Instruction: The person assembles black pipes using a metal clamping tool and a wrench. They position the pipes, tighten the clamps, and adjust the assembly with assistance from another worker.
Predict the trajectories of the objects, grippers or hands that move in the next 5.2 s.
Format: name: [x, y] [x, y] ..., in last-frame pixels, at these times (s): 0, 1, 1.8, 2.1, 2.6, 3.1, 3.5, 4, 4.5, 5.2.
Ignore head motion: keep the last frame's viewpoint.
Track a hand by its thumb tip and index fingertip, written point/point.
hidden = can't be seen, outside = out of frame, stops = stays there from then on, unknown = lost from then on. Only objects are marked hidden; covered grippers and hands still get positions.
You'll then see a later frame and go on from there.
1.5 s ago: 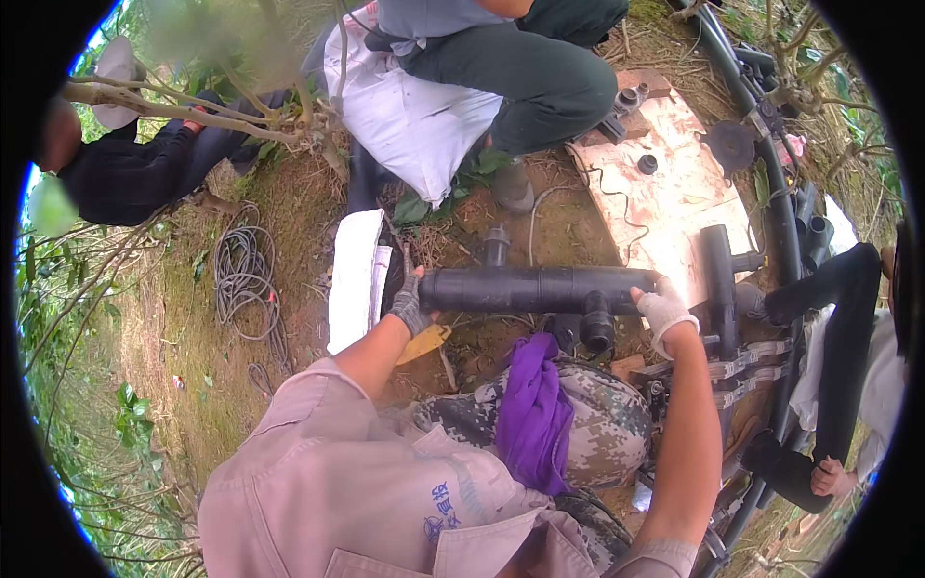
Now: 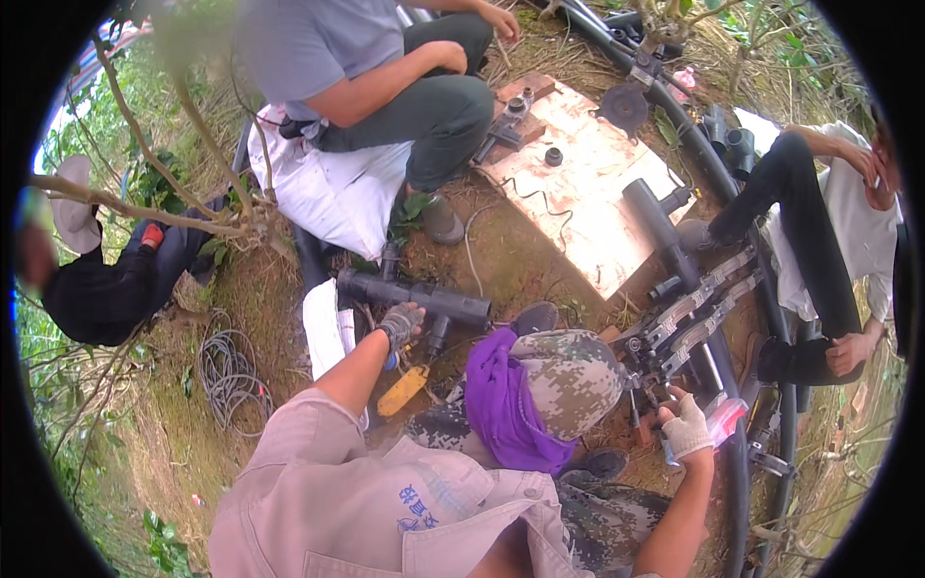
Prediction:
short black pipe assembly with side branches: [413, 299] hidden [475, 310] stops
metal pipe clamping machine: [685, 329] [685, 329] [685, 329] [685, 329] [685, 329] [685, 329] [685, 329] [685, 329] [685, 329] [681, 372]
left hand: [424, 310]/[418, 303] [802, 520]/[788, 524] [784, 440]/[766, 439] [780, 458]/[763, 452] [773, 454]/[752, 443] [749, 472]/[733, 469] [735, 486]/[725, 472] [726, 477]/[718, 462] [637, 476]/[648, 449] [621, 410]/[609, 392]
right hand: [662, 413]/[671, 392] [668, 444]/[685, 412] [680, 454]/[701, 413] [677, 458]/[697, 416] [676, 461]/[697, 422] [674, 455]/[686, 420] [667, 445]/[677, 414] [666, 457]/[677, 430] [772, 498]/[770, 514] [635, 459]/[643, 439]

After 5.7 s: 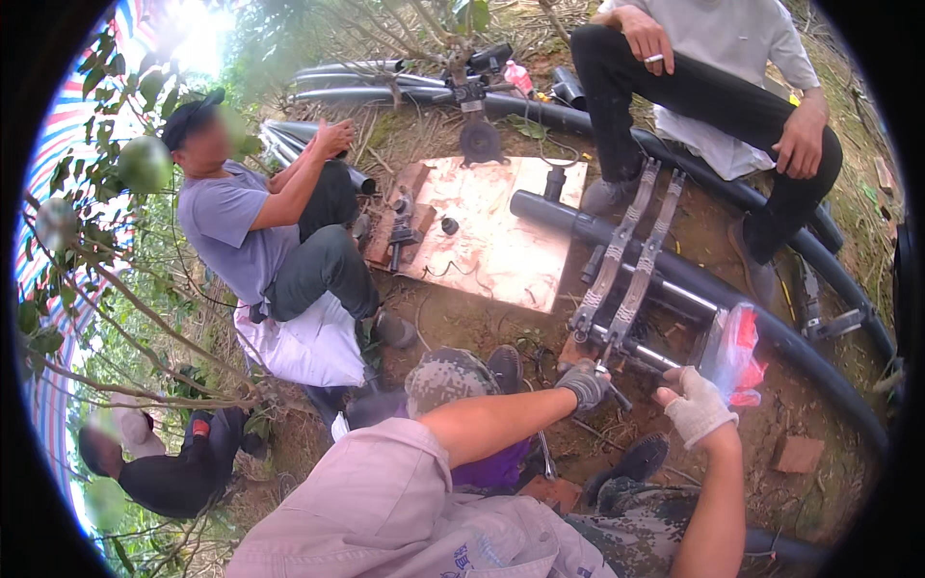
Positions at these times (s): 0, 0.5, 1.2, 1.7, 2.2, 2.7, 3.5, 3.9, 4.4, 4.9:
long black pipe: hidden hidden [499, 206] [499, 206] [499, 206] [499, 206] [456, 192] [458, 196] [504, 204] [505, 214]
left hand: [609, 375]/[597, 369] [634, 335]/[629, 329] [635, 353]/[630, 343] [630, 376]/[634, 363] [660, 382]/[660, 369] [655, 418]/[672, 400] [566, 263]/[578, 236] [559, 268]/[577, 242] [573, 285]/[590, 244] [567, 287]/[585, 248]
right hand: [663, 394]/[672, 379] [639, 420]/[662, 407] [575, 380]/[578, 380] [623, 421]/[626, 414] [607, 406]/[611, 394] [597, 447]/[603, 437] [648, 285]/[651, 293] [627, 293]/[629, 301] [649, 277]/[643, 293] [645, 274]/[648, 295]

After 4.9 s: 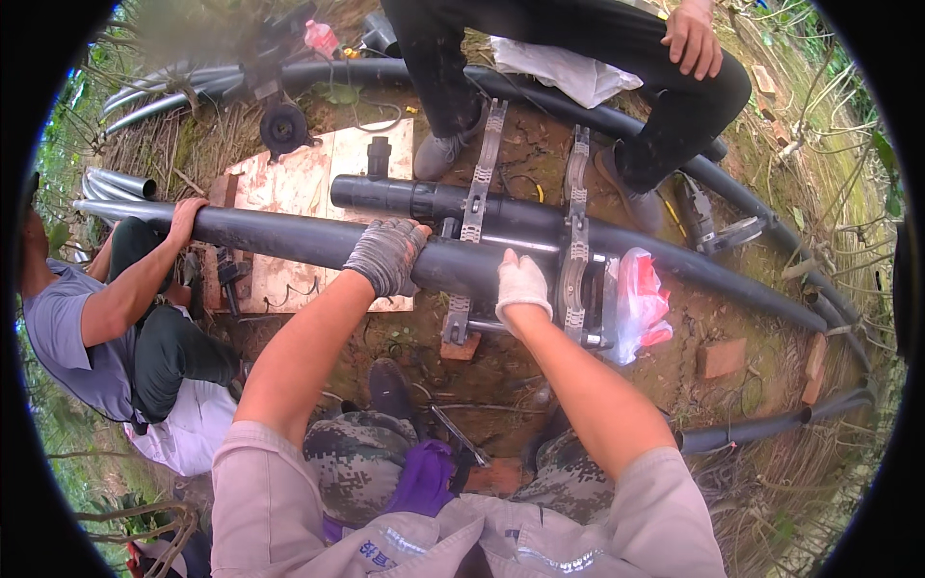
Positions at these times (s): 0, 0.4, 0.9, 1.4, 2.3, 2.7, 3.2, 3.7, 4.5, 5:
long black pipe: [311, 240] [317, 233] [315, 226] [290, 221] [258, 233] [268, 206] [231, 234] [247, 270] [249, 259] [221, 237]
left hand: [414, 287]/[423, 233] [424, 287]/[438, 234] [405, 288]/[417, 233] [411, 286]/[425, 231] [432, 292]/[446, 241] [479, 239]/[470, 189] [390, 180]/[315, 174] [275, 215]/[228, 244] [324, 269]/[288, 251] [342, 228]/[308, 218]
right hand: [507, 248]/[512, 265] [520, 250]/[525, 262] [491, 261]/[501, 273] [499, 257]/[507, 269] [529, 252]/[541, 262] [613, 225]/[625, 228] [740, 262]/[725, 262] [750, 276]/[733, 272] unknown

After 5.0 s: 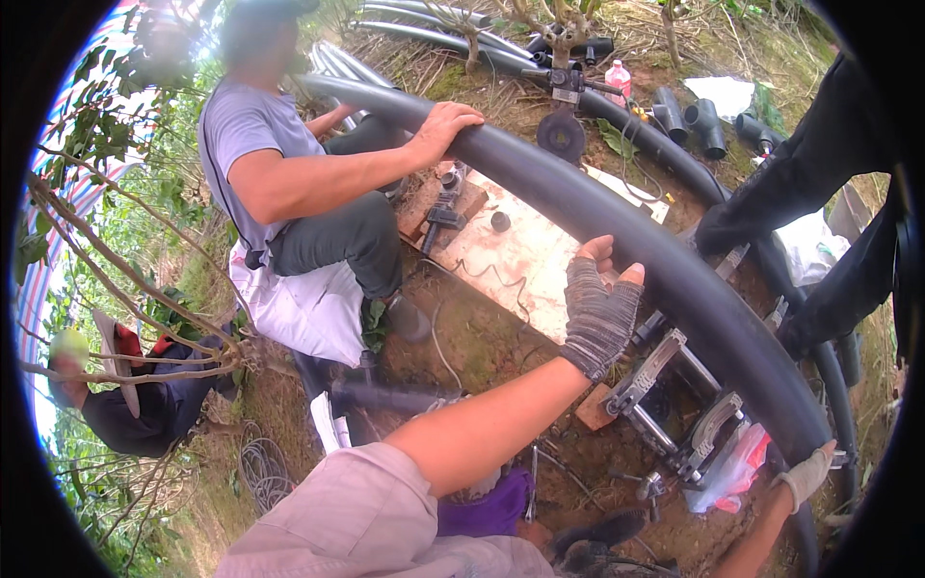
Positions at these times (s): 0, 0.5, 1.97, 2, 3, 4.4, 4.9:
long black pipe: [585, 207] [611, 232] [542, 260] [547, 258] [555, 262] [510, 226] [507, 229]
left hand: [637, 270]/[608, 240] [606, 255]/[579, 229] [640, 303]/[632, 288] [641, 304]/[635, 290] [649, 364]/[651, 313] [627, 361]/[655, 318] [630, 363]/[657, 328]
right hand: [836, 442]/[825, 437] [809, 396]/[794, 394] [691, 372]/[680, 382] [693, 372]/[684, 384] [693, 363]/[681, 375] [701, 319]/[699, 315] [717, 290]/[727, 293]

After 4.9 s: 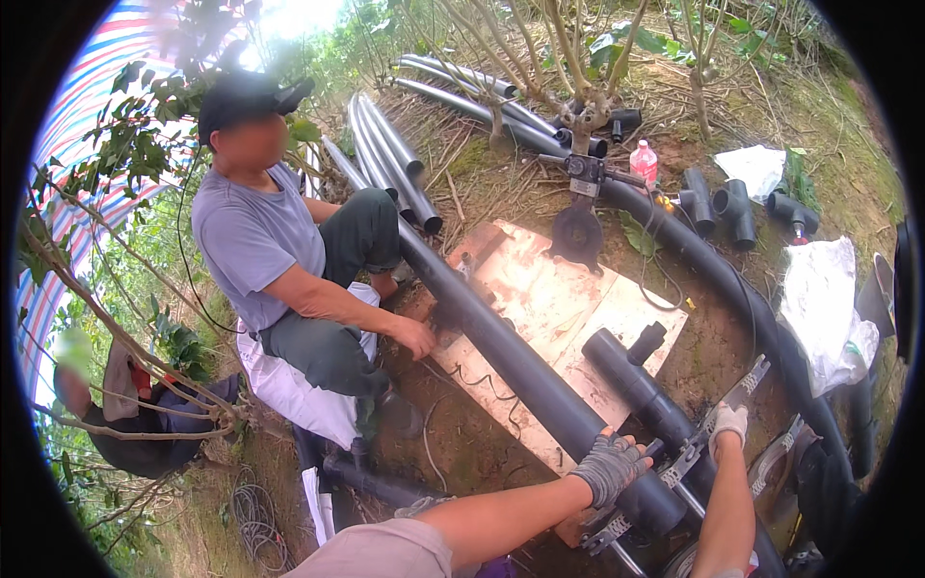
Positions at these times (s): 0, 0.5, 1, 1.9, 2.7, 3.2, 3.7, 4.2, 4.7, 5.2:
long black pipe: [499, 347] [494, 351] [502, 349] [507, 343] [525, 366] [526, 363] [521, 357] [531, 367] stops
metal pipe clamping machine: [668, 513] [652, 521] [667, 519] [673, 527] [658, 533] [656, 535] [656, 531] [661, 535] [655, 525] [664, 541]
left hand: [611, 494]/[647, 460] [605, 491]/[637, 461] [616, 482]/[643, 460] [630, 470]/[653, 447] [602, 492]/[638, 439] [594, 491]/[629, 444] [605, 473]/[602, 456] [604, 521]/[587, 496] [596, 521]/[587, 519] [589, 513]/[578, 524]
right hand: [726, 403]/[737, 404] [724, 383]/[734, 386] [745, 369]/[777, 353] outside/[671, 553] outside/[616, 560] [589, 545]/[607, 548] [588, 531]/[595, 539] [611, 555]/[617, 556] [601, 566]/[619, 557] outside/[569, 565]

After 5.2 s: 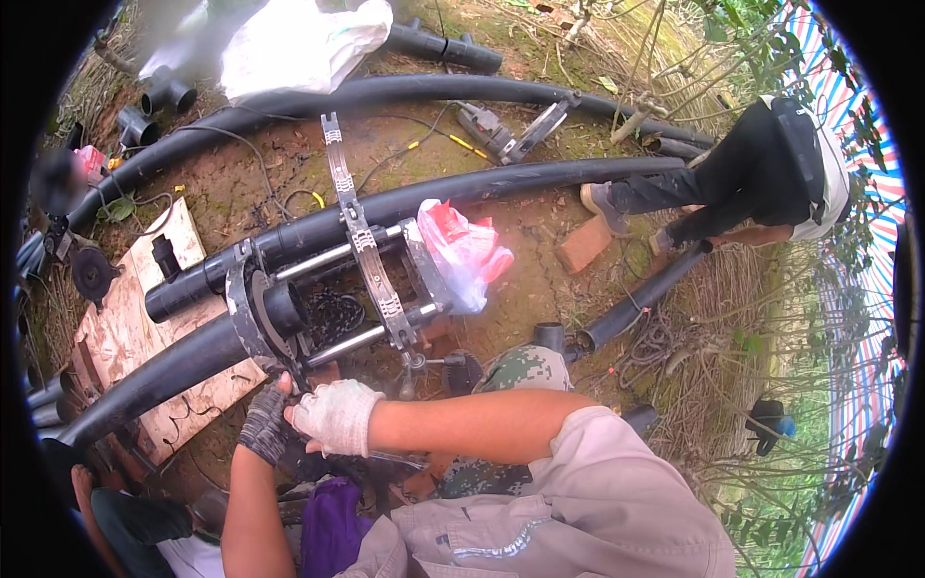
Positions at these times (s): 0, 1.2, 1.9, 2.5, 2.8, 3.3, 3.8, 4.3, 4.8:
metal pipe clamping machine: [335, 303] [311, 302] [316, 299] [320, 305] [314, 307] [315, 308] [317, 308] [314, 309] [332, 296]
left hand: [281, 372]/[298, 382] [287, 367]/[296, 376] [301, 369]/[309, 380] [265, 361]/[275, 369] [256, 341]/[258, 341] [262, 335]/[243, 325] [264, 334]/[251, 325] [263, 331]/[246, 323] [256, 324]/[220, 299]
right hand: [315, 440]/[307, 415] [297, 395]/[293, 373] [296, 392]/[294, 372] [296, 404]/[286, 386] [283, 394]/[285, 380] [291, 398]/[292, 381] [286, 400]/[289, 382] stops

